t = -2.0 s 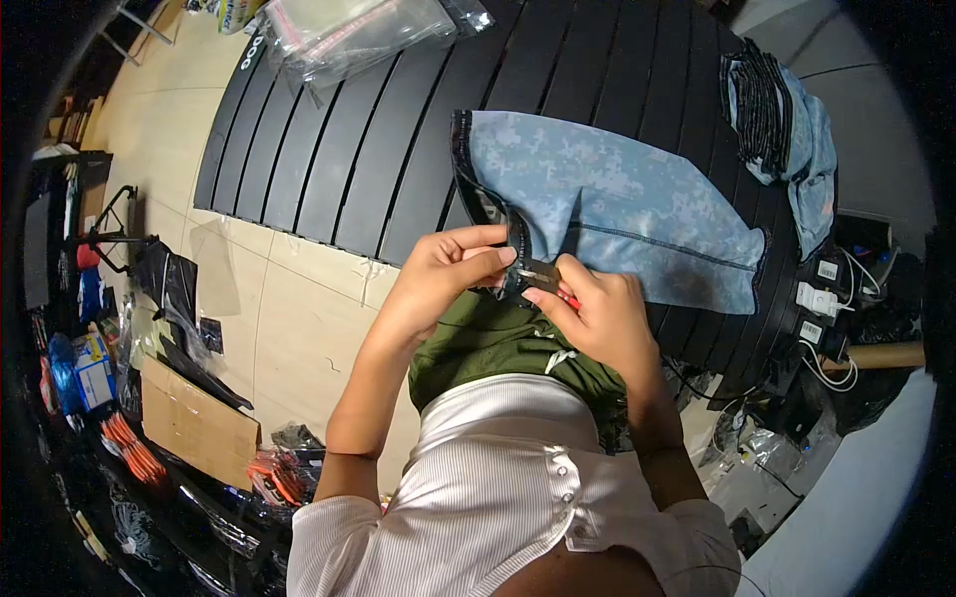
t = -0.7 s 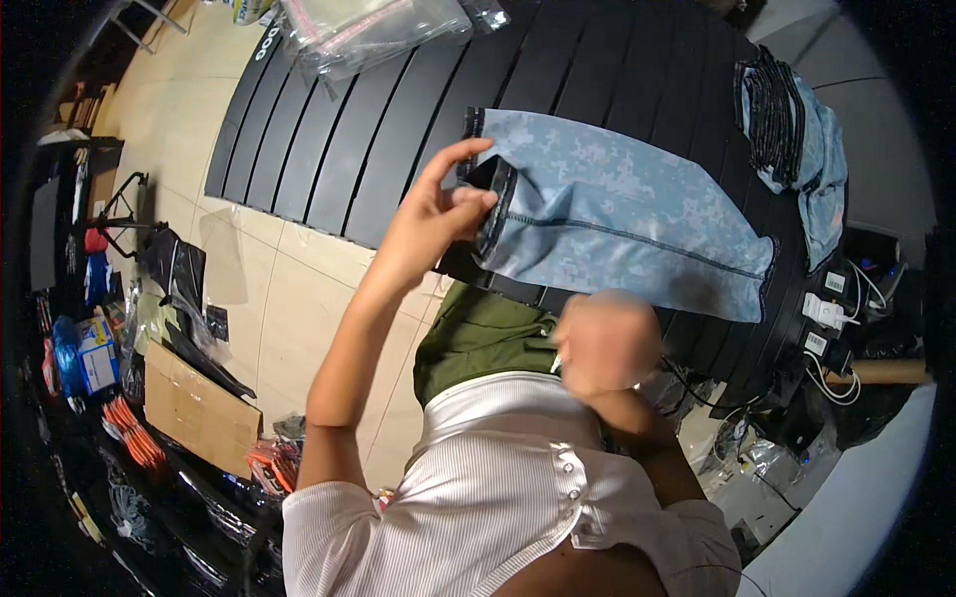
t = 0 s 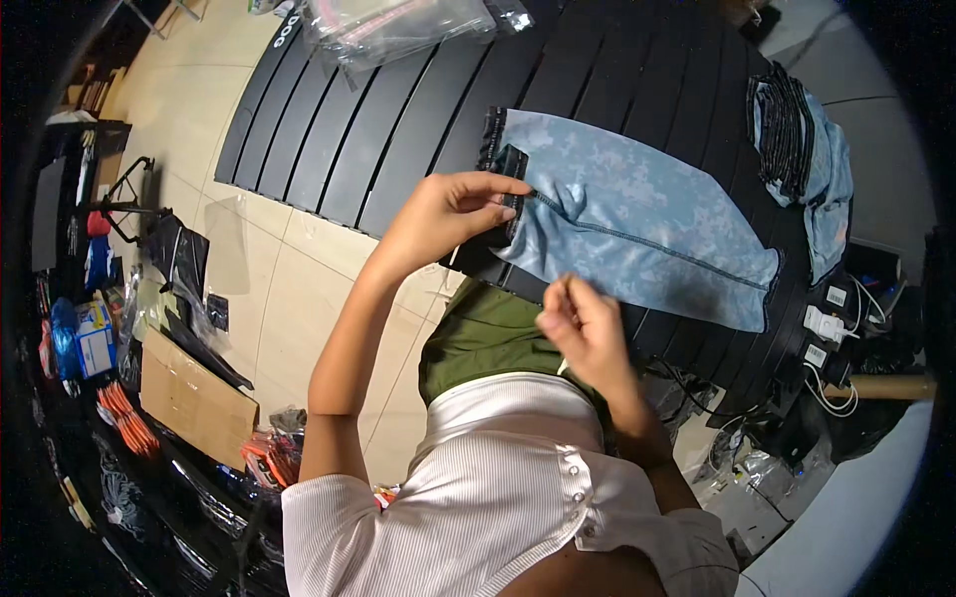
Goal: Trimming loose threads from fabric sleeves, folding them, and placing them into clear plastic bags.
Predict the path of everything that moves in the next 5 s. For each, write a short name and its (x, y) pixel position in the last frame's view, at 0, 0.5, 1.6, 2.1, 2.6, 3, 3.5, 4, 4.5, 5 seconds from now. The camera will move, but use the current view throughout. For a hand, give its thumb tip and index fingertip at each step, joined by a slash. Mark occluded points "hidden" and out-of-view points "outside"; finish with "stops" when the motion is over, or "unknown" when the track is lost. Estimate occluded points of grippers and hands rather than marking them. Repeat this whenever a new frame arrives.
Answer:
camouflage fabric sleeve with light blue inside: (630, 221) (639, 221) (644, 210) (643, 218) (650, 214) (647, 227) (644, 230) (644, 230) (644, 231) (637, 233)
red thread snips: (512, 308) (605, 295) (649, 244) (616, 272) (684, 258) (676, 279) (674, 291) (661, 279) (659, 277) (758, 330)
left hand: (506, 215)/(521, 191) (529, 251)/(551, 196) (581, 246)/(573, 241) (557, 213)/(556, 219) (627, 221)/(622, 221) (632, 245)/(627, 244) (630, 245)/(629, 243) (633, 245)/(630, 245) (633, 240)/(631, 244) (356, 266)/(358, 251)
right hand: (540, 307)/(551, 308) (572, 266)/(591, 243) (605, 229)/(610, 227) (567, 257)/(599, 236) (645, 249)/(642, 244) (659, 271)/(668, 261) (657, 301)/(681, 291) (646, 292)/(671, 295) (645, 289)/(669, 297) (764, 308)/(754, 318)

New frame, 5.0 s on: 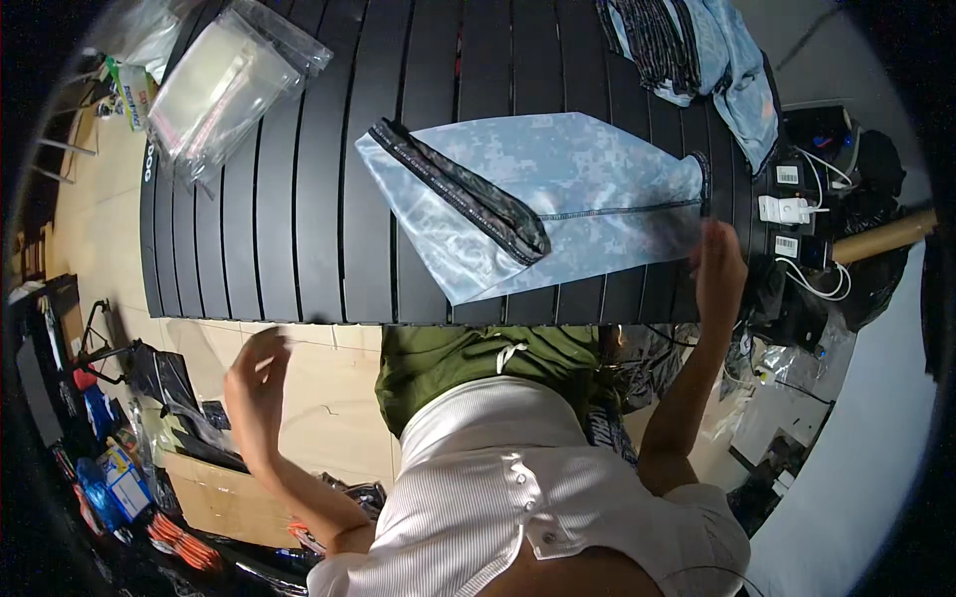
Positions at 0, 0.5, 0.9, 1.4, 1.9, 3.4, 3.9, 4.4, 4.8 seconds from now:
camouflage fabric sleeve with light blue inside: (538, 197) (538, 197) (544, 186) (527, 202) (534, 174) (484, 127) (502, 209) (499, 277) (517, 199)
red thread snips: (698, 254) (713, 252) (722, 251) hidden hidden (728, 267) (728, 267) hidden hidden
left hand: (278, 351)/(276, 336) (374, 281)/(371, 282) (500, 248)/(492, 231) (288, 268)/(320, 259) (332, 207)/(335, 181) (363, 46)/(370, 58) (263, 130)/(268, 89) (137, 337)/(112, 297) (318, 145)/(292, 120)
right hand: (700, 224)/(695, 237) (714, 230)/(723, 240) (713, 230)/(736, 234) (698, 197)/(710, 202) (711, 239)/(695, 219) (592, 134)/(545, 119) (742, 178)/(746, 146) (811, 284)/(796, 279) (705, 167)/(705, 144)

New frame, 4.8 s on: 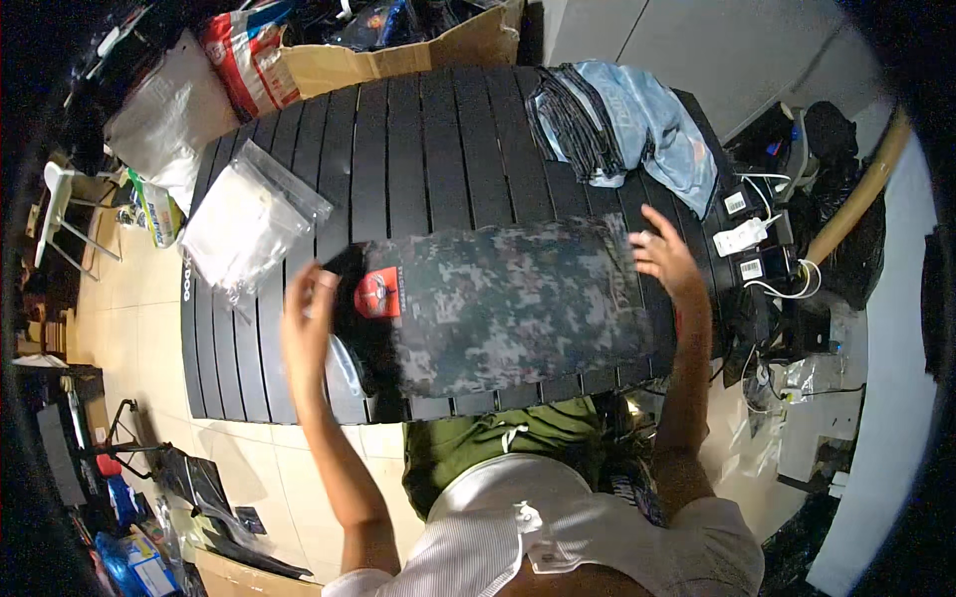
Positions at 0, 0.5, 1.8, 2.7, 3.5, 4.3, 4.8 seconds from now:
camouflage fabric sleeve with light blue inside: (500, 306) (491, 319) (512, 291) (470, 307) (482, 311) (494, 304) (510, 297)
red thread snips: hidden hidden hidden hidden (431, 369) (616, 317) (680, 295)
left hand: (331, 283)/(307, 262) (340, 385)/(322, 358) (388, 368)/(388, 348) (405, 368)/(399, 354) (436, 376)/(417, 332) (356, 370)/(326, 331) (460, 306)/(461, 271)
right hand: (647, 233)/(647, 211) (650, 305)/(659, 304) (685, 297)/(695, 295) (596, 322)/(565, 280) (452, 376)/(468, 360) (645, 266)/(650, 263) (648, 294)/(662, 292)

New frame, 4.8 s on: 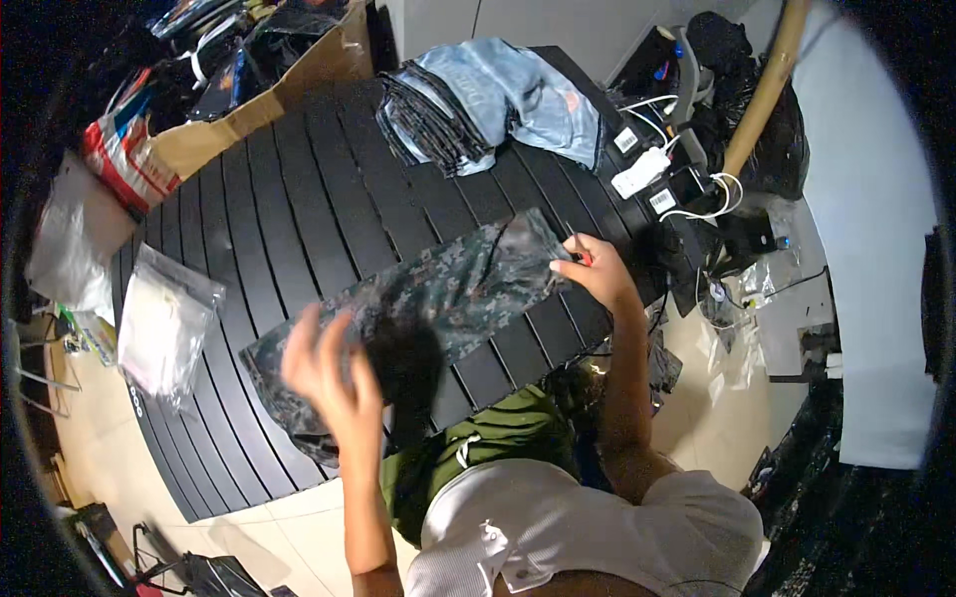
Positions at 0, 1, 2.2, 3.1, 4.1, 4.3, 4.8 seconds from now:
camouflage fabric sleeve with light blue inside: (418, 313) (380, 326) (369, 338) (362, 340) (367, 343) stops
red thread snips: (584, 258) hidden (527, 346) (510, 342) (522, 343) stops
left hand: (356, 348)/(343, 314) (450, 319)/(466, 314) (460, 339)/(473, 346) (464, 324)/(470, 347) (474, 329)/(484, 347) (471, 334)/(485, 341) (477, 325)/(487, 347)
right hand: (557, 265)/(573, 257) (538, 284)/(549, 281) (516, 367)/(559, 334) (508, 364)/(546, 334) (504, 377)/(554, 338) stops

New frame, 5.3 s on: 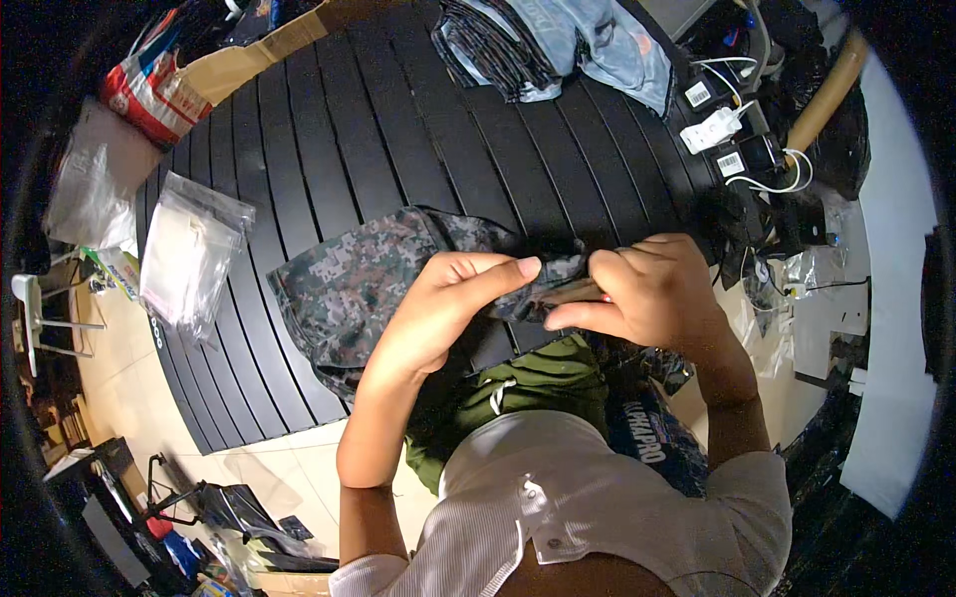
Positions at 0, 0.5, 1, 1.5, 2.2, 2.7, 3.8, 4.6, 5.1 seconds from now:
camouflage fabric sleeve with light blue inside: (406, 273) (406, 274) (401, 292) (417, 285) (454, 290) (444, 299) (399, 254) (370, 137) (451, 260)
red thread snips: (580, 291) (606, 285) hidden hidden hidden hidden (658, 226) stops
left hand: (528, 268)/(537, 290) (534, 275)/(542, 280) (581, 328)/(580, 266) (313, 357)/(304, 359) (265, 330)/(260, 313) (275, 355)/(286, 373) (160, 401)/(165, 371) (139, 320)/(140, 318) (279, 382)/(280, 386)
right hand: (561, 327)/(622, 292) (579, 308)/(629, 265) (628, 184)/(654, 179) (608, 216)/(622, 212) (600, 179)/(593, 182) (587, 210)/(593, 214) (705, 103)/(676, 85) (732, 79)/(733, 62) (663, 227)/(661, 209)

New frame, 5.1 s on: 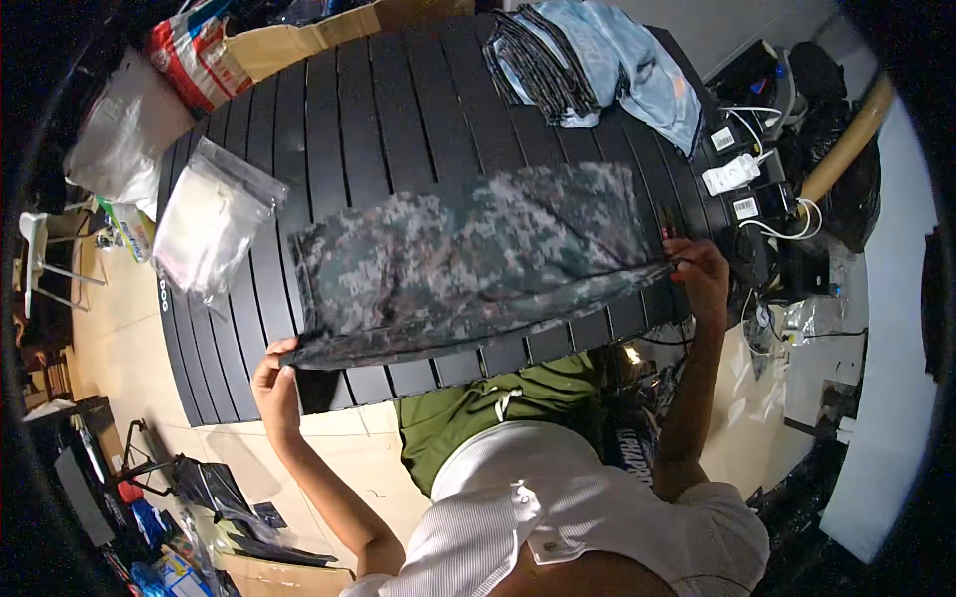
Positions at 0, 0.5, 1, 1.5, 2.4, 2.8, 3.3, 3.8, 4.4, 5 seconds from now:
camouflage fabric sleeve with light blue inside: (478, 269) (479, 255) (471, 246) (476, 246) (455, 249) (524, 219) (487, 249) (464, 265) (456, 272) (457, 272)
left hand: (289, 362)/(289, 367) (286, 273)/(269, 260) (286, 257)/(280, 244) (332, 264)/(320, 231) (550, 228)/(561, 221) (612, 171)/(632, 182) (293, 295)/(307, 288) (288, 304)/(275, 290) (274, 338)/(259, 324) (281, 311)/(266, 297)
right hand: (679, 263)/(679, 246) (644, 195)/(649, 184) (633, 183)/(638, 180) (603, 208)/(609, 172) (603, 226)/(615, 223) (602, 284)/(523, 273) (642, 227)/(618, 209) (626, 199)/(629, 181) (655, 197)/(652, 193) (623, 180)/(626, 168)

